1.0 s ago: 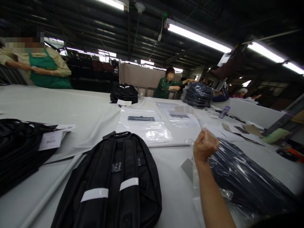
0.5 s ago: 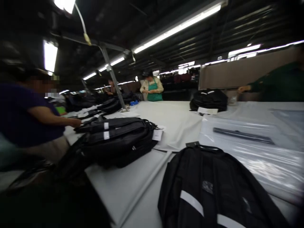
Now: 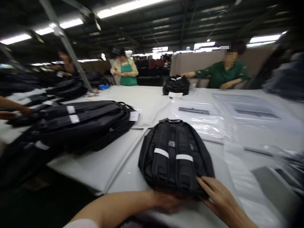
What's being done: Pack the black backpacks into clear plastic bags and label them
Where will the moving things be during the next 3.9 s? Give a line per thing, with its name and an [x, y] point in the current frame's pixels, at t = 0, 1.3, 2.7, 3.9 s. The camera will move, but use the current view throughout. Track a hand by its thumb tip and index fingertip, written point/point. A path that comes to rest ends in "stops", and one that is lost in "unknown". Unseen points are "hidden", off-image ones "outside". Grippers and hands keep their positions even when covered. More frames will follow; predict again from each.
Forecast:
black backpack: [175, 157] [174, 168] [172, 137] [176, 134]
black folded hang tag: [163, 120] [163, 120] [163, 120] [180, 124]
right hand: [204, 194]/[195, 180] [210, 218]/[198, 192] [196, 141]/[194, 138] [185, 136]/[186, 137]

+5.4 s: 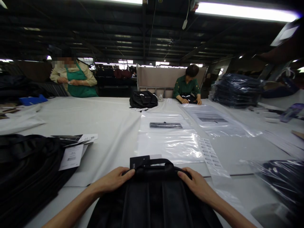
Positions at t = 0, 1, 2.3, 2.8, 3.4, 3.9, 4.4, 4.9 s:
black backpack: [154, 201] [149, 201] [156, 200] [166, 211] stops
black folded hang tag: [140, 162] [135, 168] [177, 146] [162, 184] [153, 186] [151, 189] [151, 196] [165, 201]
left hand: [135, 172]/[135, 182] [136, 169]/[134, 184] [146, 164]/[146, 162] [157, 181]/[166, 194] [153, 189]/[158, 174] [148, 189]/[153, 174] [148, 184]/[154, 179] [161, 201]/[166, 197]
right hand: [179, 173]/[179, 173] [142, 163]/[146, 163] [185, 159]/[188, 151] [175, 190]/[177, 160] [185, 174]/[191, 148] [178, 168]/[172, 175] [170, 187]/[162, 177] [165, 199]/[169, 182]

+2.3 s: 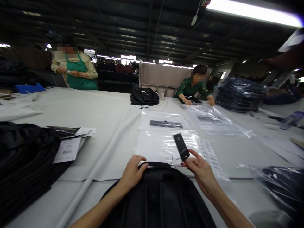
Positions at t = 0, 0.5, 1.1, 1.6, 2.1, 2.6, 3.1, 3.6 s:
black backpack: [156, 201] [169, 217] [169, 217] [169, 217] [169, 217] [169, 217] [169, 217] outside
black folded hang tag: [181, 146] [166, 187] [156, 189] [153, 191] [153, 199] [167, 205] [149, 198] [164, 214]
left hand: [146, 163]/[146, 160] [158, 182]/[167, 196] [154, 190]/[159, 174] [149, 191]/[154, 174] [148, 184]/[154, 180] [161, 204]/[166, 200] [150, 189]/[148, 192] [160, 220]/[162, 221]
right hand: [187, 161]/[190, 152] [176, 193]/[179, 161] [188, 176]/[195, 149] [180, 170]/[173, 176] [173, 190]/[164, 178] [166, 202]/[169, 183] [175, 201]/[179, 186] [186, 203]/[178, 188]

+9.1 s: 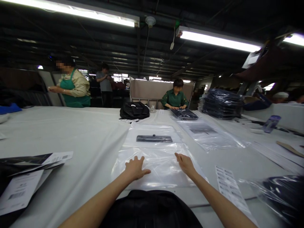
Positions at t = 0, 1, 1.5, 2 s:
left hand: [147, 169]/[143, 160] [120, 156]/[119, 158] [119, 162]/[119, 165] [109, 152]/[111, 154]
right hand: [176, 153]/[178, 162] [189, 171]/[191, 176] [192, 155]/[189, 157] [197, 165]/[204, 171]

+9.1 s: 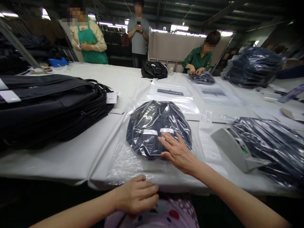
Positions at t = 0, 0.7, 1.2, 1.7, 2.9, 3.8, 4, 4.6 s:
left hand: [151, 203]/[156, 196] [153, 160]/[156, 146] [149, 156]/[157, 150] [149, 157]/[155, 154] [149, 160]/[153, 160] [151, 187]/[153, 158] [152, 189]/[153, 159] [149, 163]/[152, 161]
right hand: [163, 152]/[159, 139] [163, 159]/[161, 143] [163, 159]/[161, 146] [162, 160]/[161, 146] [170, 156]/[169, 158] [177, 182]/[169, 163] [176, 175]/[168, 161] [175, 175]/[170, 164]

